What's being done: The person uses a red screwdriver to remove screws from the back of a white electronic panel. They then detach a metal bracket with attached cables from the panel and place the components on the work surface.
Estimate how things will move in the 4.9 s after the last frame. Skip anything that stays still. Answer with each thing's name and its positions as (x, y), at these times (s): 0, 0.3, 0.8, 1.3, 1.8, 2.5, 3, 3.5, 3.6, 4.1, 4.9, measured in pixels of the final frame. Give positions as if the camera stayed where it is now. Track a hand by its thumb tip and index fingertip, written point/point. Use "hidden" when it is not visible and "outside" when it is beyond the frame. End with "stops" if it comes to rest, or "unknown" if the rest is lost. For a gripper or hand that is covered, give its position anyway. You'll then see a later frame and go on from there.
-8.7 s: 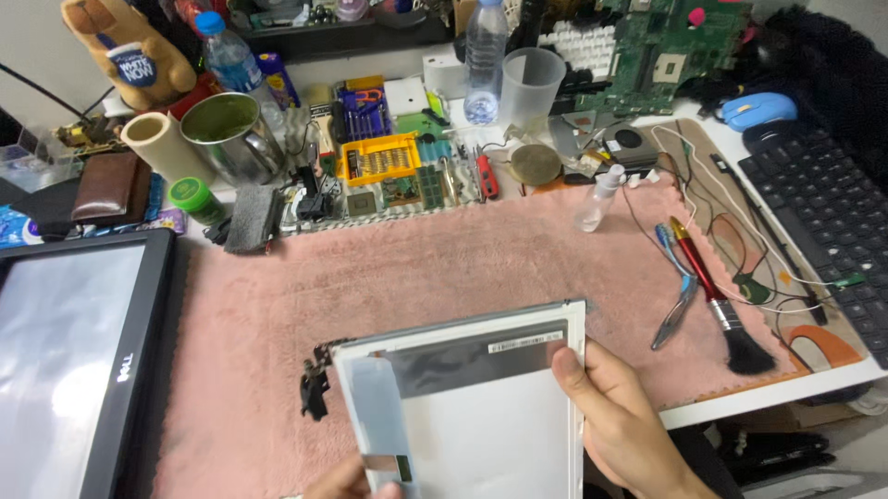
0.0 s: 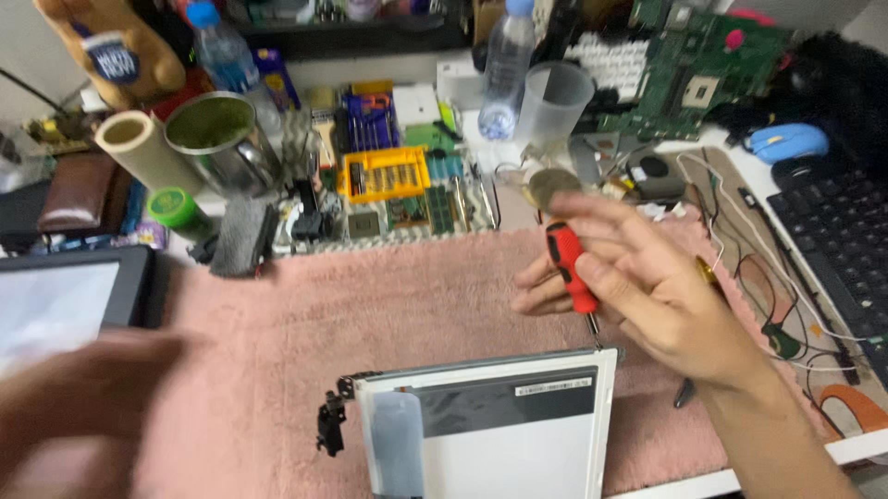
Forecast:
white LCD panel: (486, 444) (502, 438) (477, 416) (476, 416) (475, 410) (478, 402) (475, 397) (472, 399) (472, 401) (468, 410) (455, 437)
red screwdriver: (573, 274) (611, 272) (600, 266) (581, 266) (589, 262) (564, 266) (563, 265) (592, 235) (603, 229) (624, 303) (559, 222)
metal bracket with black hinge: (458, 365) (484, 353) (446, 357) (448, 359) (450, 365) (451, 363) (449, 360) (448, 354) (449, 356) stops
left hand: (134, 428)/(200, 351) (391, 406)/(384, 343) (353, 375)/(348, 362) (346, 376)/(340, 367) (343, 385)/(342, 378) (342, 379)/(337, 373) (343, 379)/(349, 375) (339, 377)/(333, 367) (339, 377)/(333, 368) (338, 378)/(329, 368) (346, 384)/(364, 368)
right hand: (584, 266)/(544, 208) (595, 254)/(601, 222) (606, 249)/(599, 210) (574, 246)/(572, 206) (620, 232)/(586, 179) (580, 253)/(554, 206) (575, 258)/(551, 206) (604, 227)/(574, 180) (606, 233)/(601, 182) (569, 342)/(586, 336) (545, 246)/(542, 241)

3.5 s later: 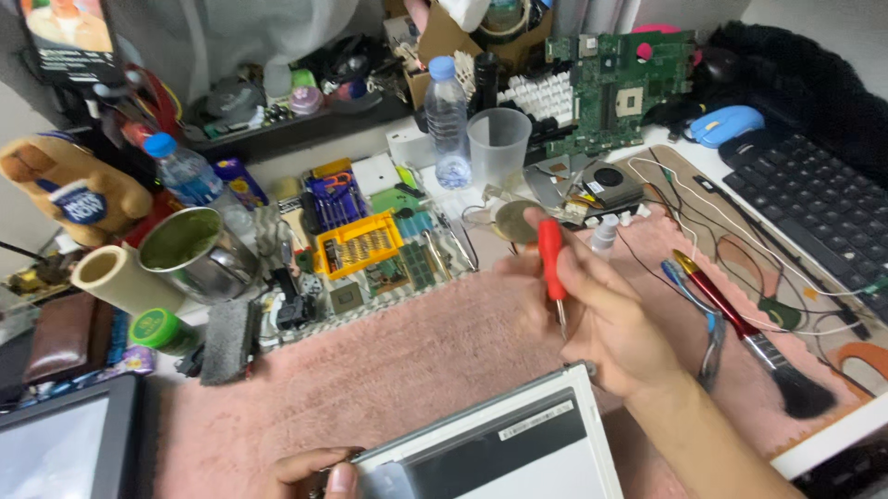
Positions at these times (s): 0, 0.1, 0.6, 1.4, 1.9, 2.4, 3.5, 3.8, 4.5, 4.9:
white LCD panel: (486, 457) (486, 459) (482, 471) outside outside outside outside outside stops
red screwdriver: (552, 266) (560, 258) (599, 325) (521, 259) (321, 370) (309, 395) (285, 427) (320, 404) (299, 411) (321, 391)
metal bracket with black hinge: (451, 414) (452, 416) (443, 425) (438, 429) (413, 450) (413, 456) (426, 452) (431, 446) (427, 443) (424, 443)
left hand: (346, 467)/(339, 456) (347, 467)/(339, 458) (344, 468)/(333, 460) (345, 476)/(362, 454) (331, 481)/(356, 456) (338, 496)/(352, 465) (340, 494)/(358, 477) (345, 490)/(361, 476) (344, 487)/(359, 473) (345, 486)/(351, 478)
right hand: (560, 256)/(522, 218) (564, 262)/(547, 215) (558, 377)/(573, 367) (513, 285)/(512, 280) (296, 379)/(279, 333) (296, 409)/(258, 351) (262, 465)/(280, 458) (292, 449)/(340, 433) (319, 496)/(295, 453) (302, 455)/(324, 448)

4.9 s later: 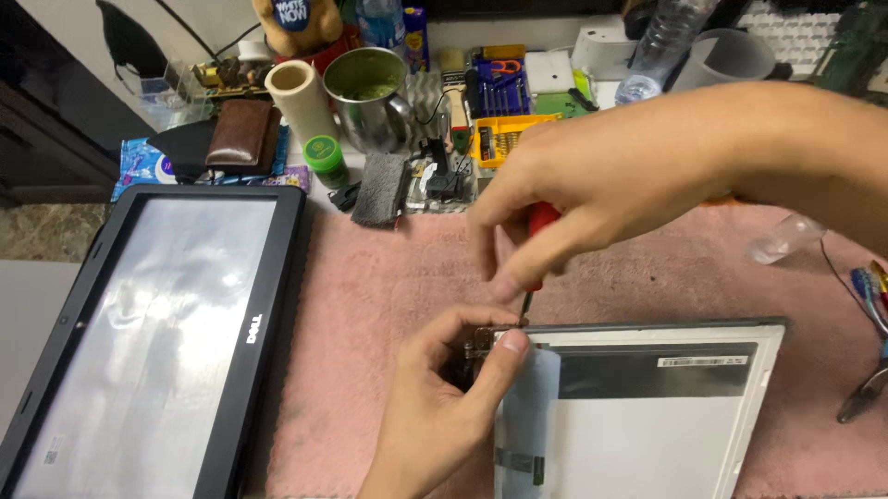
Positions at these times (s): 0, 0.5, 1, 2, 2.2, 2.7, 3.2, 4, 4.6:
white LCD panel: (627, 420) (578, 408) (566, 428) (621, 411) (638, 402) (640, 384) (634, 391) (627, 399) (621, 408)
red screwdriver: (538, 243) (743, 216) (707, 276) (643, 153) (635, 143) (529, 292) (529, 286) (524, 274) (540, 246)
metal bracket with black hinge: (627, 324) (659, 307) (611, 358) (599, 324) (570, 293) (365, 326) (420, 349) (395, 393) (376, 378)
left hand: (519, 336)/(519, 333) (476, 338)/(473, 352) (468, 341)/(461, 347) (484, 375)/(492, 374) (490, 361)/(495, 361) (485, 341)/(472, 350) (457, 347)/(479, 342) (457, 342)/(438, 392) (457, 340)/(472, 368)
right hand: (510, 292)/(519, 296) (727, 227)/(684, 183) (683, 277)/(679, 271) (611, 152)/(607, 158) (592, 158)/(592, 164) (482, 340)/(550, 313) (494, 329)/(562, 294) (496, 329)/(556, 299) (508, 287)/(543, 283)

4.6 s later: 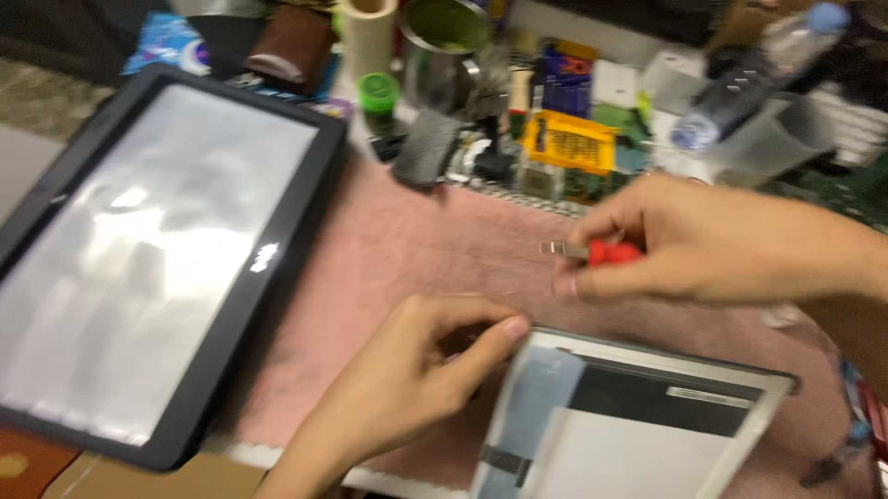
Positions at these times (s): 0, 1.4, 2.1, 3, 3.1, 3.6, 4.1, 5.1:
white LCD panel: (624, 430) (600, 425) (568, 430) (643, 299) (676, 348) (576, 475) (589, 453) (599, 446)
red screwdriver: (608, 252) (842, 312) outside outside outside (819, 388) (769, 246) (568, 245)
metal bracket with black hinge: (641, 349) (448, 251) stops
metal bracket with black hinge: hidden hidden hidden outside outside (700, 384) (688, 370) (667, 365)
left hand: (526, 327)/(527, 358) (387, 258)/(379, 238) (529, 338)/(533, 307) (262, 361)/(372, 293) (270, 330)/(350, 261) (562, 365)/(585, 339) (567, 335)/(579, 339) (545, 342)/(543, 322)
right hand: (563, 285)/(597, 291) (792, 301)/(750, 302) outside outside outside (768, 451)/(722, 438) (779, 274)/(680, 217) (564, 255)/(513, 202)

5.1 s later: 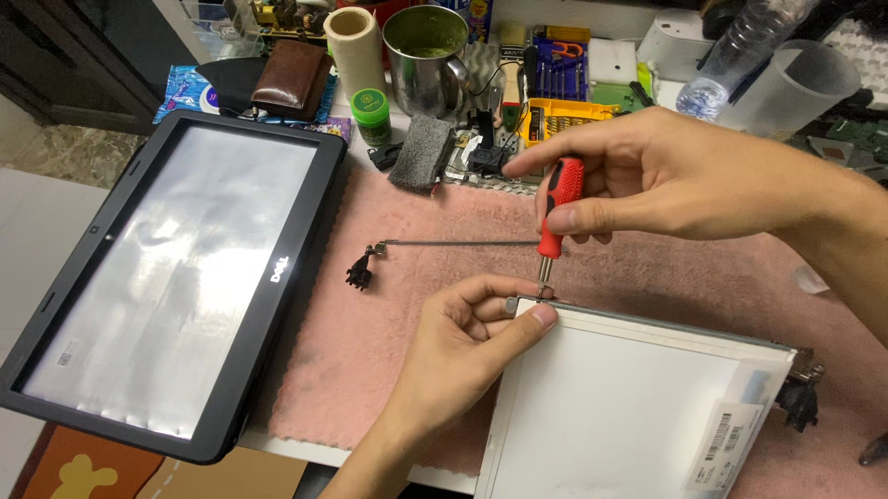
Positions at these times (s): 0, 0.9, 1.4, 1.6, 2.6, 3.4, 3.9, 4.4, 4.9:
white LCD panel: (627, 423) (621, 425) (624, 428) (623, 429) (618, 430) (617, 427) (593, 418) (555, 398) (553, 386)
red screwdriver: (558, 215) (550, 230) (550, 233) (542, 236) (545, 230) (551, 228) (611, 195) (830, 228) (782, 238)
metal bracket with black hinge: (673, 327) (669, 329) (667, 332) (667, 336) (662, 331) (663, 326) (653, 322) (615, 322) (607, 319)
left hand: (547, 314)/(545, 296) (544, 321)/(541, 303) (543, 326)/(542, 308) (545, 328)/(545, 312) (537, 325)/(537, 309) (536, 324)/(535, 306) (504, 308)/(509, 305) (475, 302)/(474, 310) (482, 283)/(473, 301)
right hand: (552, 224)/(501, 180) (534, 250)/(539, 262) (540, 253)/(539, 266) (551, 264)/(521, 269) (550, 280)/(513, 256) (542, 254)/(547, 263) (615, 241)/(583, 192) (832, 245)/(872, 128) (782, 255)/(796, 168)

